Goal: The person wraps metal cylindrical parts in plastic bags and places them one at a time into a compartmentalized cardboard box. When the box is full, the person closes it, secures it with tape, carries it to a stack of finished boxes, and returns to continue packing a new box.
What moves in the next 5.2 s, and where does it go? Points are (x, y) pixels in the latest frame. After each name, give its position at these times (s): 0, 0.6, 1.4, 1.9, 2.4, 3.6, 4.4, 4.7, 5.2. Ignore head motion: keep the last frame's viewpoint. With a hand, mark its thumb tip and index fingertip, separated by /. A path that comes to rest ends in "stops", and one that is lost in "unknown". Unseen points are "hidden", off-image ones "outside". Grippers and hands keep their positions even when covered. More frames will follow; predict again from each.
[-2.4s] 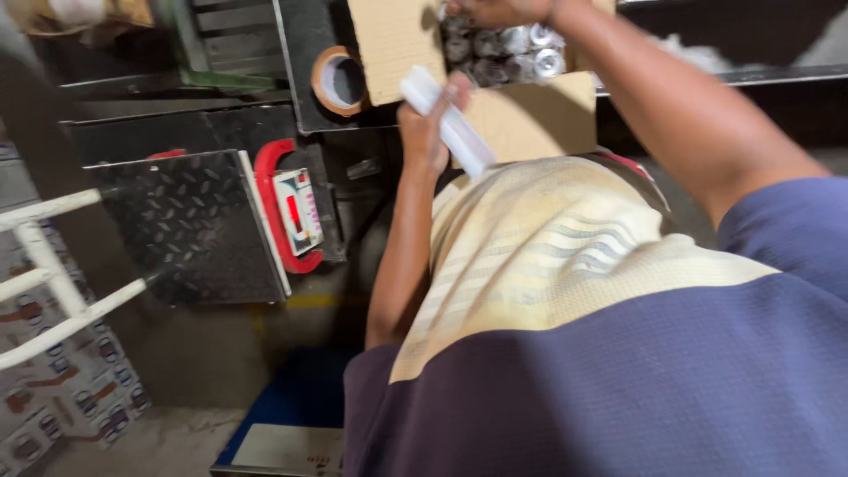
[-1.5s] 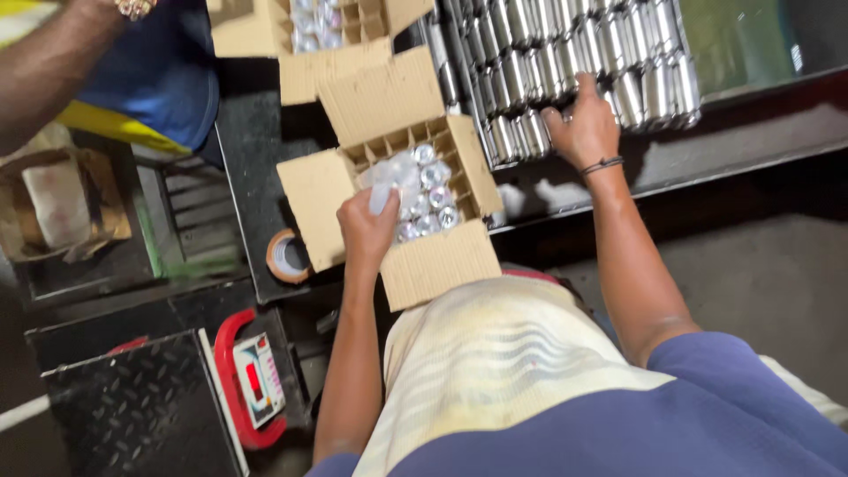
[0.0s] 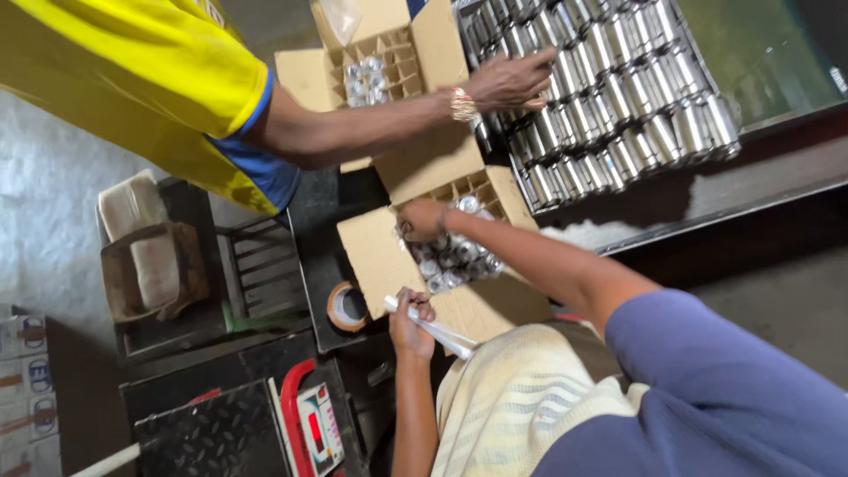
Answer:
thin bundle of clear plastic bags: (429, 327) (459, 295) (454, 254) (487, 269) (433, 308) (482, 259) (449, 236) (455, 227) (439, 199)
steel cylinder: hidden hidden hidden (477, 242) (407, 214) stops
steel cylinder: hidden hidden hidden hidden hidden hidden hidden (498, 241) (451, 204)
clear plastic bag: hidden hidden (453, 233) (466, 248) (407, 214) stops
left hand: (404, 288)/(409, 291) (440, 272)/(440, 258) (464, 244)/(451, 258) (490, 270)/(487, 259) (414, 287)/(418, 286) (474, 266)/(468, 275) (450, 247)/(452, 263) (466, 244)/(465, 259) (415, 281)/(427, 289)
right hand: (397, 241)/(395, 229) (458, 273)/(461, 264) (574, 140)/(602, 129) (497, 251)/(490, 232) (427, 228)/(416, 191) (492, 283)/(455, 229) (540, 141)/(562, 142) (511, 238)/(508, 246) (450, 213)/(455, 196)

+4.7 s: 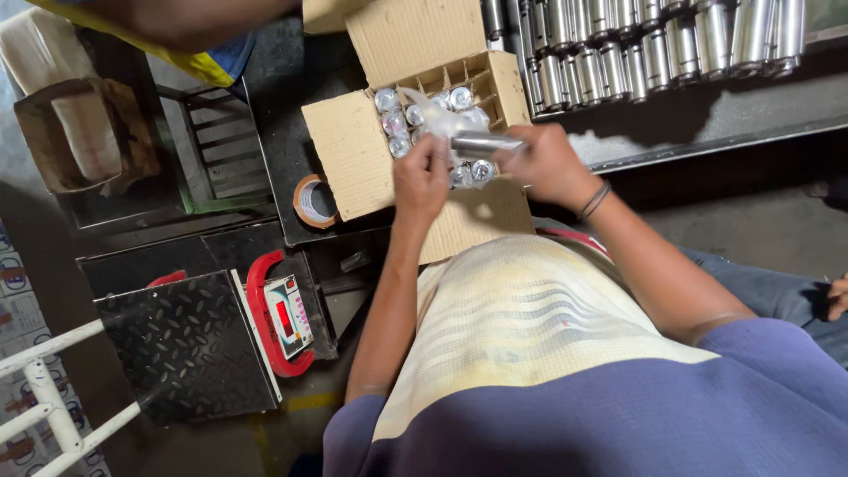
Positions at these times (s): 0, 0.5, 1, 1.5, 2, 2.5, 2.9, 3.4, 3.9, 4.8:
thin bundle of clear plastic bags: (441, 122) (426, 83) (409, 93) stops
thick stack of pink-striped plastic bags: hidden hidden hidden hidden hidden hidden hidden (74, 127) (74, 127) (119, 137)
steel cylinder: (488, 143) (440, 91) (409, 93) stops
left hand: (452, 143)/(449, 160) (390, 177)/(404, 188) (408, 218)/(402, 212) (414, 221)/(405, 192) (777, 428)/(816, 440) outside (317, 313)/(286, 302) (119, 146)/(103, 142) (120, 132)/(89, 138) (132, 152)/(147, 147)
right hand: (502, 141)/(497, 149) (437, 102)/(446, 80) (457, 71)/(470, 57) (498, 196)/(502, 166) (492, 198)/(499, 159) (496, 196)/(505, 156) (526, 193)/(537, 160) (536, 188)/(544, 152) (528, 183)/(550, 147) (410, 167)/(413, 143)

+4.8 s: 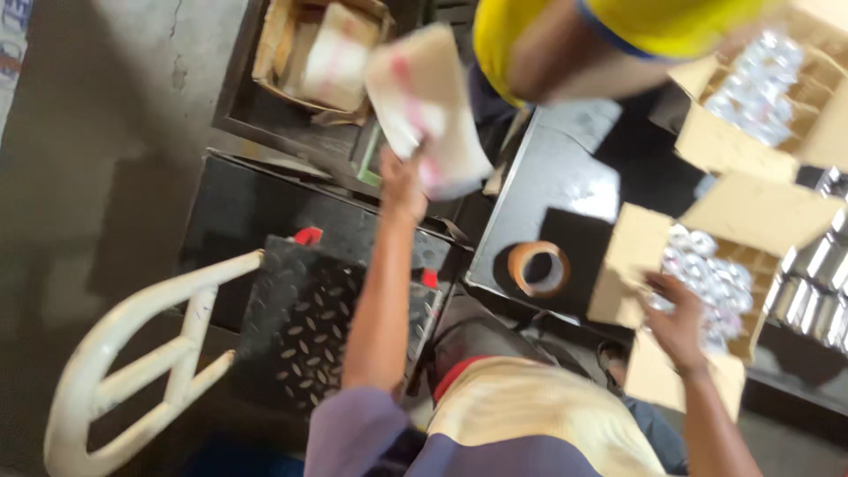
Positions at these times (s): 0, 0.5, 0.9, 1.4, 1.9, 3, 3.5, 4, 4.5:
thick stack of pink-striped plastic bags: (427, 113) (642, 344) (724, 455) (690, 414) (723, 353) (677, 333) (727, 327) (755, 350) (635, 345)
steel cylinder: hidden hidden hidden hidden hidden hidden hidden (789, 367) (760, 267)
clear plastic bag: hidden hidden hidden hidden hidden (799, 376) (760, 352) (789, 350) (758, 260)
left hand: (426, 132)/(412, 122) (596, 344)/(591, 306) (673, 444)/(676, 386) (631, 382)/(662, 368) (717, 309)/(716, 292) (703, 312)/(687, 307) (718, 327)/(705, 324) (750, 347)/(750, 338) (642, 308)/(634, 308)
right hand: (635, 296)/(645, 276) (652, 354)/(651, 325) (743, 466)/(704, 401) (709, 426)/(704, 410) (688, 413)/(706, 383) (779, 339)/(767, 343) (747, 322)/(773, 310) (766, 357)/(760, 337) (726, 254)/(747, 233)

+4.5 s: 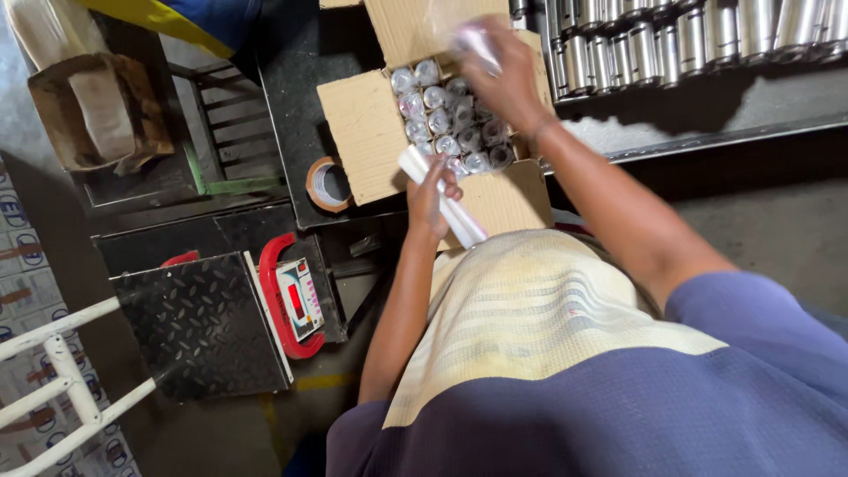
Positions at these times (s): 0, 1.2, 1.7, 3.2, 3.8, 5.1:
thick stack of pink-striped plastic bags: (441, 196) (455, 130) (455, 154) (457, 132) (483, 160) (478, 174)
steel cylinder: (480, 50) (450, 66) stops
steel cylinder: hidden hidden (506, 154) (474, 58) stops
clear plastic bag: (472, 45) (450, 66) stops
clear plastic bag: hidden (497, 113) (502, 145) (474, 58) stops
clear plastic bag: hidden hidden hidden (496, 139) (517, 157) hidden
left hand: (442, 157)/(440, 161) (476, 121)/(467, 128) (462, 121)/(464, 116) (479, 132)/(463, 141) (496, 133)/(499, 126) (483, 139)/(486, 132)

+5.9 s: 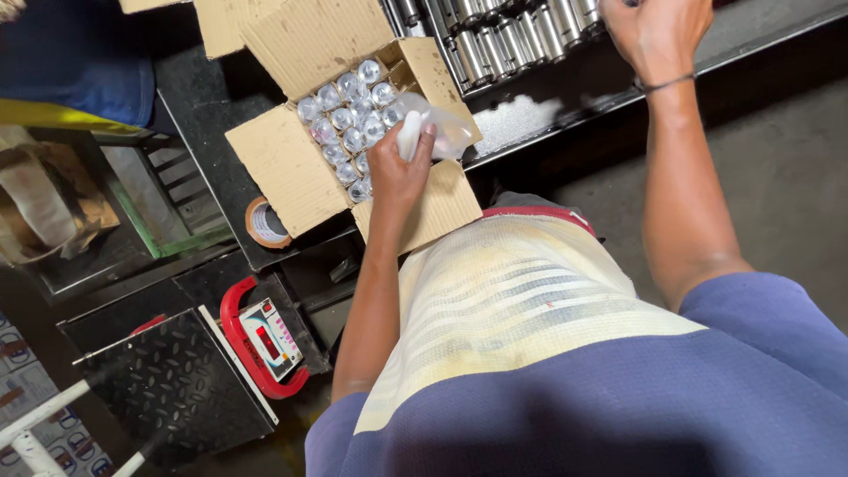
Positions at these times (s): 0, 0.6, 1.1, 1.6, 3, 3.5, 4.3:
thick stack of pink-striped plastic bags: (411, 138) (396, 193) (405, 200) (403, 126) (412, 137) (407, 175) (397, 216)
steel cylinder: hidden (444, 165) (433, 126) hidden hidden hidden hidden
steel cylinder: hidden hidden hidden hidden hidden (447, 155) (421, 120)
clear plastic bag: (443, 129) (432, 157) (433, 126) hidden hidden hidden hidden
clear plastic bag: hidden hidden hidden (429, 163) (433, 109) (439, 152) (419, 120)
left hand: (429, 127)/(424, 132) (388, 152)/(395, 156) (407, 175)/(406, 163) (427, 130)/(413, 122) (428, 130)/(425, 139) (409, 143)/(415, 144) (386, 177)/(391, 185)
right hand: (613, 11)/(618, 24) (445, 152)/(435, 138) (432, 134)/(423, 117) (457, 134)/(460, 108) unknown

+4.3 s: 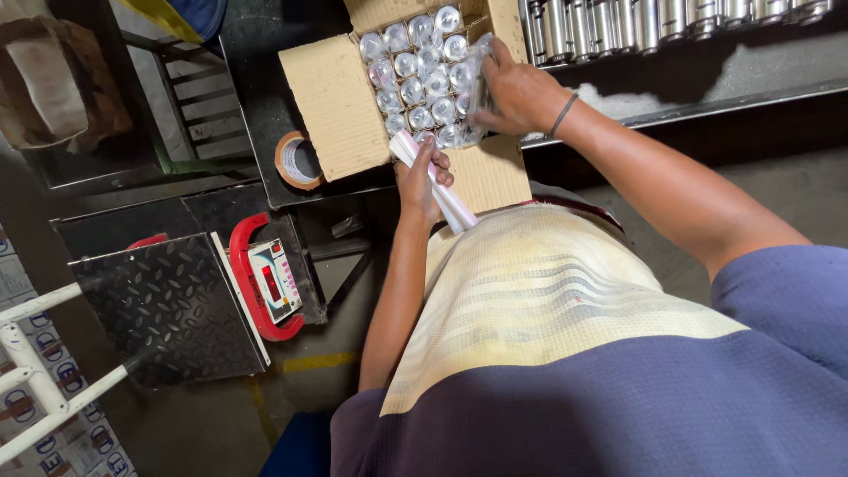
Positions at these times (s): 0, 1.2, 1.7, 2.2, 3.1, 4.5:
thick stack of pink-striped plastic bags: (433, 182) (422, 190) (421, 186) (459, 154) (448, 98) (408, 186)
steel cylinder: (480, 86) (487, 49) (480, 74) stops
steel cylinder: hidden hidden hidden hidden (585, 30) (473, 43)
clear plastic bag: (477, 86) (487, 49) (480, 74) stops
clear plastic bag: hidden hidden hidden (463, 92) (488, 103) (473, 43)
left hand: (431, 138)/(433, 149) (417, 148)/(419, 162) (421, 143)/(421, 152) (435, 116)/(439, 107) (474, 95)/(461, 115) (407, 145)/(408, 144)
right hand: (479, 108)/(499, 53) (472, 38)/(471, 13) (481, 81)/(478, 42) (481, 96)/(485, 105) (597, 43)/(585, 67) (474, 53)/(472, 25)

